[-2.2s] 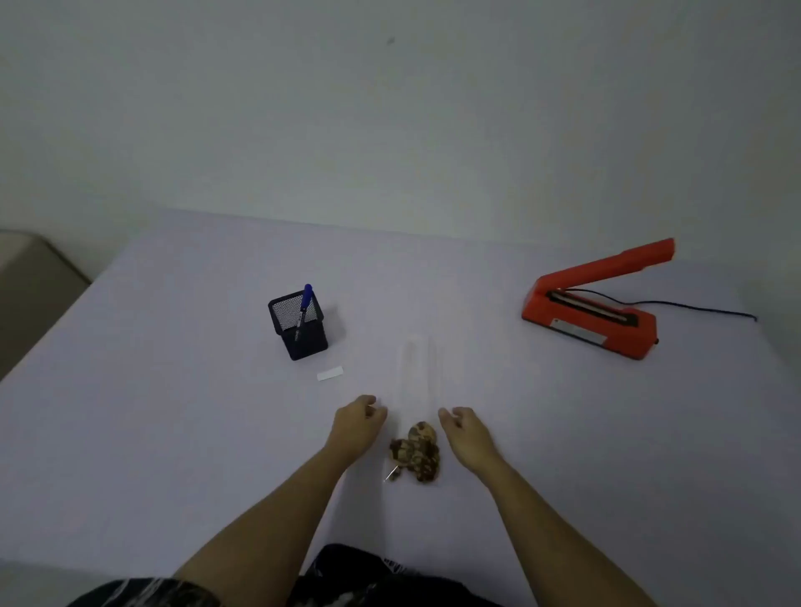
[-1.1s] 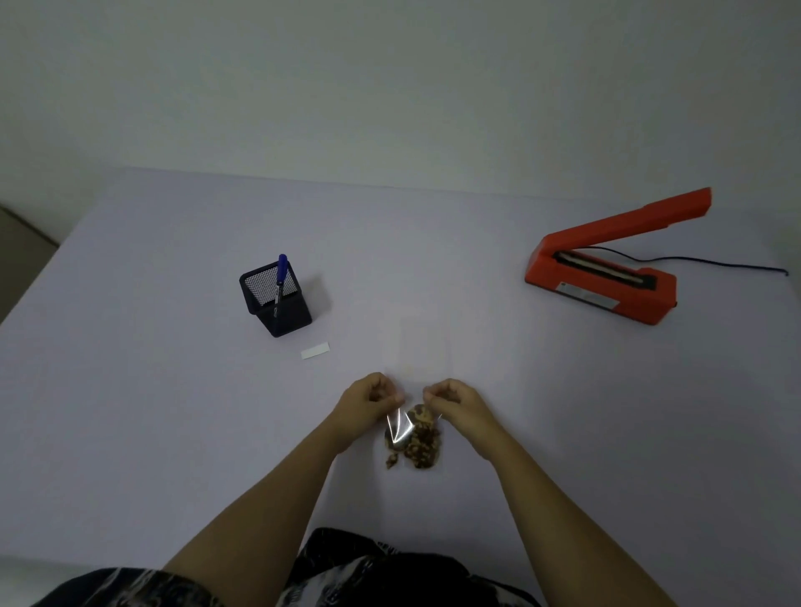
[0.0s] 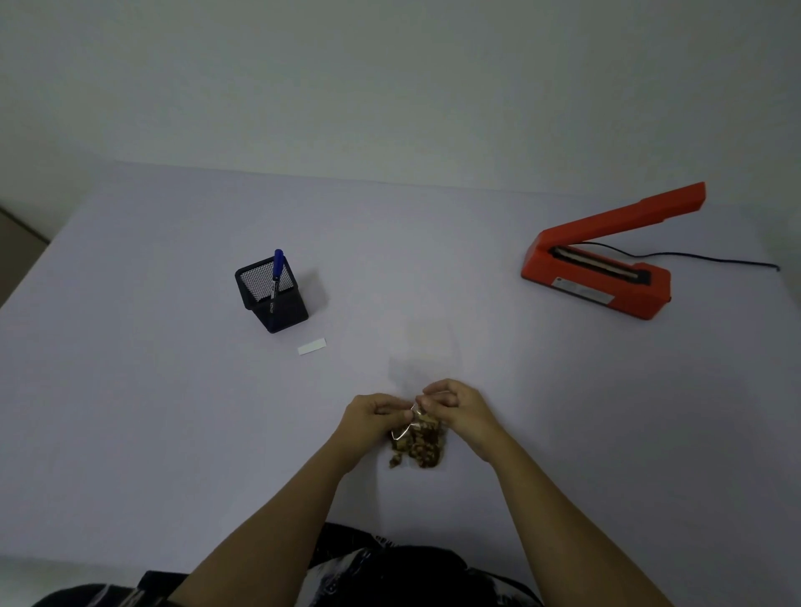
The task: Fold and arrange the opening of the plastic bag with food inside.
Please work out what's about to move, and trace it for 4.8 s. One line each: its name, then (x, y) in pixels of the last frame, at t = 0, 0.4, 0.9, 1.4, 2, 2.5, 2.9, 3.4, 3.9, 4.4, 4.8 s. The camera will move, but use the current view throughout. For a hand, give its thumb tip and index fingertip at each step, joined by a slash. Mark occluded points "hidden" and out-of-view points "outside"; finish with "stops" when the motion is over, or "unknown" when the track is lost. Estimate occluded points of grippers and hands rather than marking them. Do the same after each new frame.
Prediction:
left hand: (411, 416)/(413, 409) (403, 408)/(412, 401) (405, 411)/(389, 380) (411, 404)/(415, 407) (412, 395)/(419, 396) (415, 391)/(417, 393) (418, 389)/(416, 391) (426, 394)/(426, 346) (426, 394)/(414, 321) (425, 392)/(421, 360) (427, 394)/(423, 333)
right hand: (419, 400)/(422, 394) (430, 403)/(428, 390) (436, 404)/(445, 384) (439, 402)/(431, 395) (443, 393)/(434, 388) (448, 393)/(438, 382) (444, 393)/(437, 387) (438, 391)/(442, 345) (441, 391)/(446, 332) (447, 392)/(433, 370) (442, 391)/(440, 334)

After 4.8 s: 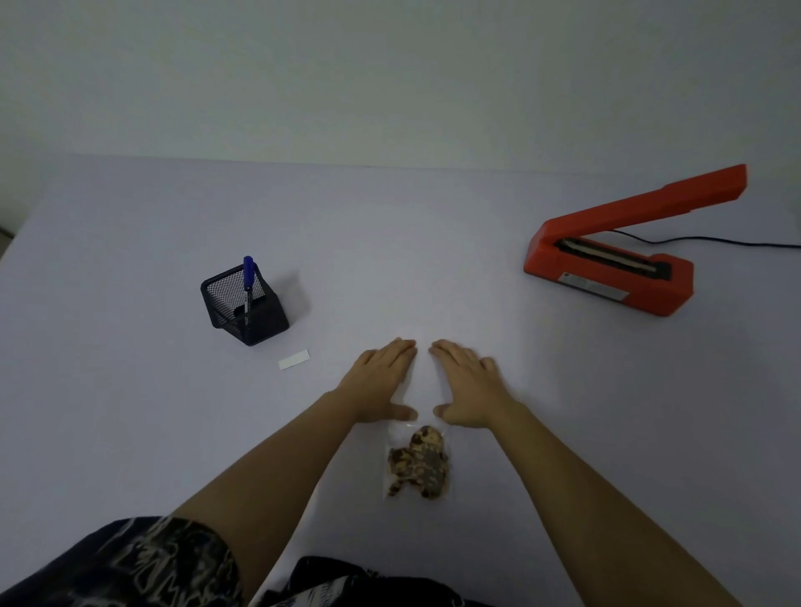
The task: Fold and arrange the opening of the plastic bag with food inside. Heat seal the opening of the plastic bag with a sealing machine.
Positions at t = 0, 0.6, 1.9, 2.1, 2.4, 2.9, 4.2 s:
clear plastic bag with food: (422, 426) (421, 424) (420, 426) (420, 428) (435, 457) stops
red heat sealer: (609, 270) (609, 270) (609, 270) (609, 270) (609, 270) (607, 266) (614, 352)
left hand: (419, 411)/(413, 341) (418, 412)/(412, 381) (418, 411)/(407, 330) (417, 411)/(408, 351) (414, 393)/(407, 353) (530, 294)/(520, 257) (570, 303)/(553, 298)
right hand: (435, 407)/(432, 343) (439, 407)/(433, 375) (433, 409)/(447, 338) (433, 411)/(438, 369) (437, 386)/(439, 359) (645, 305)/(688, 294) (682, 401)/(709, 390)

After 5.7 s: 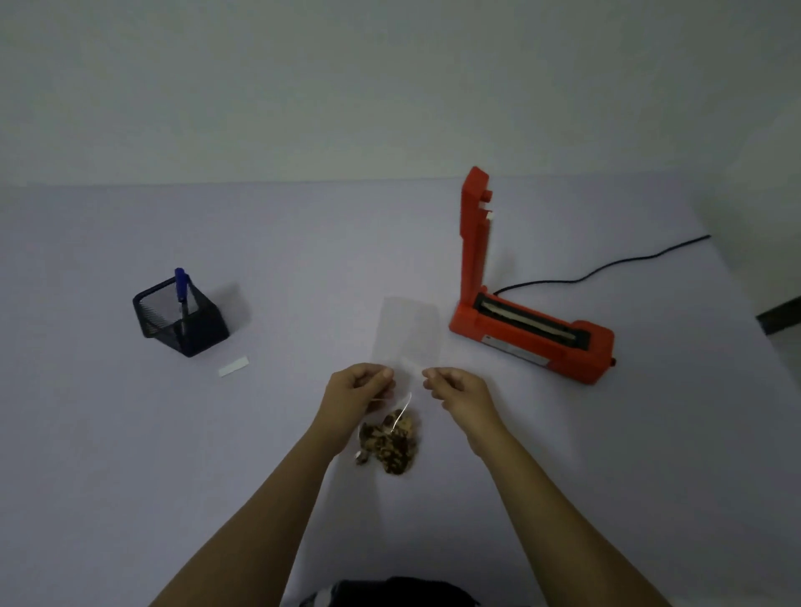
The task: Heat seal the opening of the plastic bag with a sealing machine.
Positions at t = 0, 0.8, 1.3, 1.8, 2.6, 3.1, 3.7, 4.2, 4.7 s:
clear plastic bag with food: (399, 403) (513, 409) stops
left hand: (390, 375)/(398, 376) (496, 371)/(501, 384) (495, 370)/(499, 380) (494, 368)/(502, 382) (499, 358)/(506, 377) stops
right hand: (434, 373)/(428, 375) (552, 386)/(549, 389) (603, 337)/(595, 345) (506, 158)/(485, 108) (458, 201)/(435, 172) (526, 208)/(485, 202) (600, 302)/(594, 281) (595, 320)/(583, 306) (596, 321)/(582, 309)

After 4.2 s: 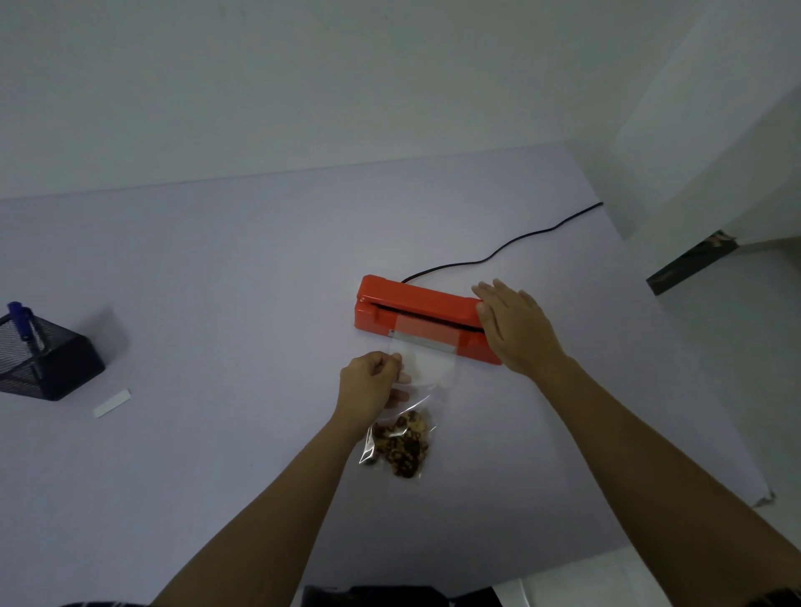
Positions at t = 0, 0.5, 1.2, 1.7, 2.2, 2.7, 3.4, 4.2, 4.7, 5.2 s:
clear plastic bag with food: (413, 404) (412, 396) (416, 396) (416, 397) (415, 396) (416, 397) (416, 400) (442, 386) (447, 377) (468, 363)
left hand: (395, 355)/(403, 372) (394, 355)/(402, 372) (396, 356)/(404, 373) (396, 355)/(404, 372) (396, 356)/(404, 371) (397, 356)/(406, 369) (395, 358)/(403, 373) (407, 327)/(412, 343) (416, 322)/(417, 331) (430, 316)/(430, 317)
right hand: (483, 303)/(477, 288) (485, 304)/(477, 292) (488, 305)/(478, 291) (487, 305)/(478, 291) (487, 305)/(477, 290) (482, 315)/(479, 274) (450, 202)/(457, 177) (471, 352)/(497, 293) stops

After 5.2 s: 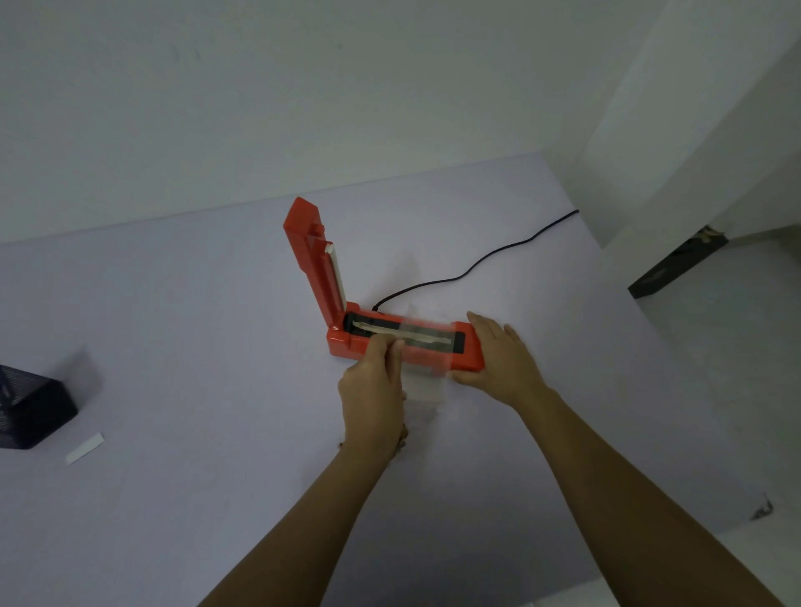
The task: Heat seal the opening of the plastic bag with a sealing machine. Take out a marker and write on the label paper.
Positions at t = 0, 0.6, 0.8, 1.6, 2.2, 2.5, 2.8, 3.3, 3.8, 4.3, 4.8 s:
clear plastic bag with food: (417, 394) (314, 425) (266, 459) (288, 483) (225, 451) stops
red heat sealer: (404, 340) (431, 324) stops
blue marker: (5, 390) (5, 390) (5, 390) (5, 390) (5, 390) outside outside outside (58, 325) (48, 397) (35, 404)
left hand: (394, 341)/(395, 342) (265, 387)/(274, 394) (205, 412)/(217, 419) (246, 407)/(228, 398) outside outside outside outside outside outside outside
right hand: (446, 372)/(469, 310) (353, 457)/(369, 401) (264, 510)/(265, 476) (291, 501)/(315, 462) outside outside outside outside (15, 316)/outside (20, 397)/outside (29, 379)/(7, 400)

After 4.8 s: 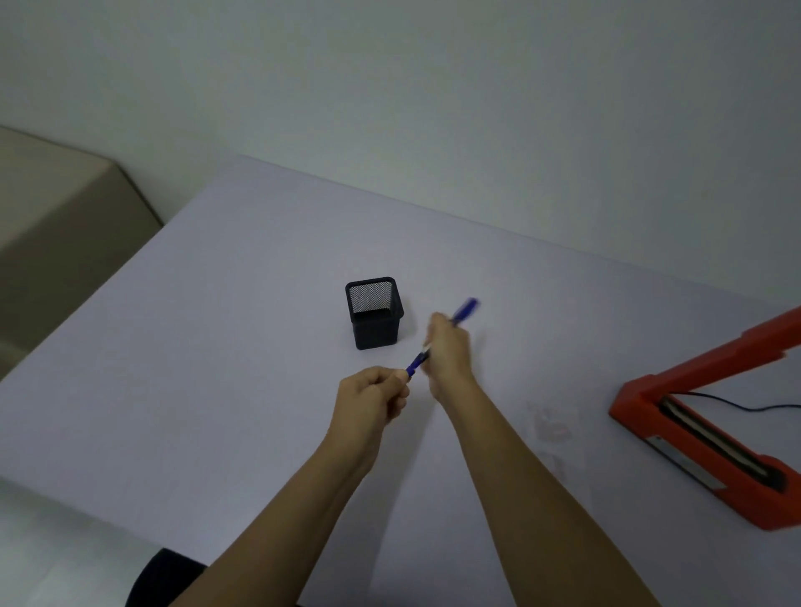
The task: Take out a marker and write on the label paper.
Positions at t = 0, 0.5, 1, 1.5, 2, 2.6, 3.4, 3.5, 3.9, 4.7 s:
blue marker: (441, 337) (469, 340) (466, 374) (435, 380) (432, 382) (427, 385) (423, 384) (423, 385) (425, 385) (431, 396)
left hand: (394, 386)/(407, 392) (324, 368)/(323, 371) (332, 369)/(324, 355) (388, 383)/(387, 382) (390, 384)/(386, 383) (385, 377)/(385, 380) stops
right hand: (453, 319)/(451, 329) (466, 312)/(443, 343) (428, 352)/(436, 368) (413, 349)/(410, 372) (411, 357)/(410, 379) (408, 353)/(407, 379) (399, 358)/(399, 380) (401, 361)/(399, 380) (398, 356)/(400, 378) (402, 362)/(409, 384)

